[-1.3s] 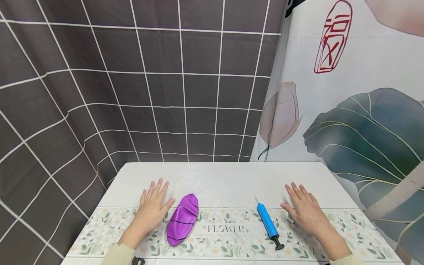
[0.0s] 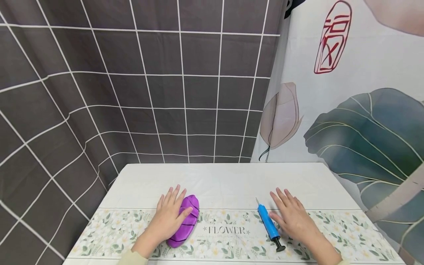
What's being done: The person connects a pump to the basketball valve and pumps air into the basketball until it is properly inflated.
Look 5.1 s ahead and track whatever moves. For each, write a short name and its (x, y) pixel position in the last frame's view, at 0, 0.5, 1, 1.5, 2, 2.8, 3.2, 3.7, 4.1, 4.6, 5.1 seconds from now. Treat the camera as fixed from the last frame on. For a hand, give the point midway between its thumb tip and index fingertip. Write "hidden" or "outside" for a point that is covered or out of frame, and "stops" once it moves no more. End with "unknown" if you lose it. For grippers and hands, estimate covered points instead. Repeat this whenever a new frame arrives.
purple deflated basketball: (185, 221) (185, 221) (185, 221) (185, 221) (187, 222) (192, 227) (194, 230) (201, 232) (207, 222) (209, 226) (205, 234)
blue hand pump with black plunger: (269, 223) (269, 223) (269, 223) (267, 222) (268, 220) (267, 210) (265, 205) (263, 206) (276, 202) stops
right hand: (273, 204) (269, 209) (267, 213) (266, 217) (268, 219) (268, 206) (262, 201) (264, 200) (267, 196) (266, 197) (265, 200)

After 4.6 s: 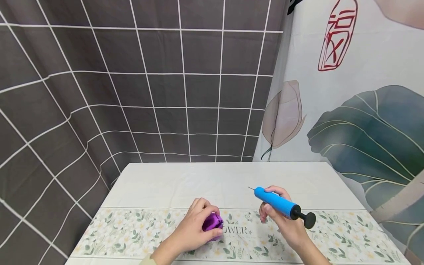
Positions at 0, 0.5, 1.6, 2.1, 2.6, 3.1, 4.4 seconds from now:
purple deflated basketball: (211, 227) (206, 235) (210, 242) (214, 246) (216, 246) (218, 246) (220, 244)
blue hand pump with black plunger: (278, 203) (277, 203) (264, 199) (259, 204) stops
right hand: (268, 198) (267, 200) (261, 199) (256, 204) (252, 206) stops

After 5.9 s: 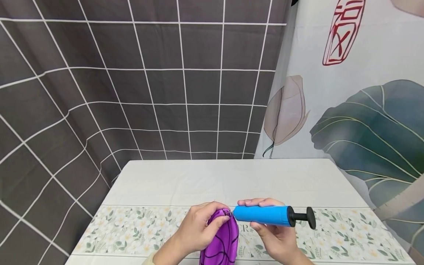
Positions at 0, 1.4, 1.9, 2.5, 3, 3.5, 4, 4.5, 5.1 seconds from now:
purple deflated basketball: (221, 240) (221, 242) (218, 240) (219, 238) (215, 238) (210, 239) (206, 240) (198, 239) (191, 236)
blue hand pump with black plunger: (265, 215) (259, 208) (250, 195) (248, 196) (244, 196) (241, 198) (237, 201) (228, 202) (227, 205)
left hand: (232, 216) (234, 216) (233, 214) (232, 214) (228, 212) (224, 212) (219, 212) (212, 213) (208, 210)
right hand: (258, 213) (250, 210) (243, 199) (241, 199) (240, 198) (239, 199) (242, 202) (255, 198) (252, 203)

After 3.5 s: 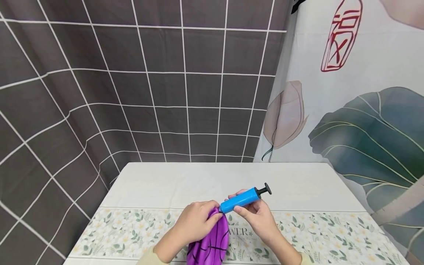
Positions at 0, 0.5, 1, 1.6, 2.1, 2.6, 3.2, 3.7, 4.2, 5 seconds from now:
purple deflated basketball: (211, 241) (206, 242) (198, 242) (191, 239) (189, 233) (183, 227) stops
blue hand pump with black plunger: (240, 200) (237, 204) (228, 205) (226, 207) (225, 207) (224, 206) (225, 205) (225, 205) (228, 206) (224, 202)
left hand: (224, 215) (219, 215) (211, 215) (208, 213) (205, 208) (230, 206) (231, 205) (232, 205) (236, 206) (229, 203)
right hand: (239, 202) (242, 205) (255, 201) (252, 206) (247, 209) (248, 206) (247, 206) (248, 206) (252, 204) (277, 199)

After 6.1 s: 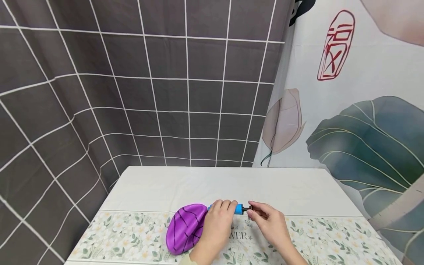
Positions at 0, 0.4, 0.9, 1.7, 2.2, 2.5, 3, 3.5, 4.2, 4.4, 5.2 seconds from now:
blue hand pump with black plunger: (227, 209) (224, 205) (221, 204) (224, 207) (221, 205) (218, 205) (221, 208) (219, 205) (221, 210) (223, 210) (216, 205)
left hand: (234, 210) (228, 207) (227, 205) (231, 208) (227, 206) (225, 206) (230, 210) (228, 205) (230, 212) (231, 212) (224, 206)
right hand: (252, 207) (270, 202) (272, 201) (257, 207) (275, 203) (264, 204) (245, 210) (270, 204) (249, 210) (247, 212) (265, 206)

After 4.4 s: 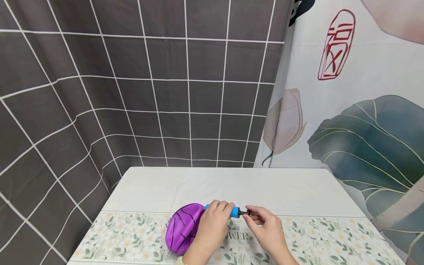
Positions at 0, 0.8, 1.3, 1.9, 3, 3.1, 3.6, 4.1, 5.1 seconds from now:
blue hand pump with black plunger: (224, 211) (217, 205) (220, 209) (217, 205) (215, 205) (214, 205) (216, 206) (217, 207) (218, 210)
left hand: (232, 212) (225, 206) (230, 210) (225, 205) (221, 205) (221, 205) (224, 207) (225, 208) (227, 211)
right hand: (248, 212) (266, 207) (244, 211) (271, 204) (263, 207) (267, 206) (256, 208) (251, 209) (244, 212)

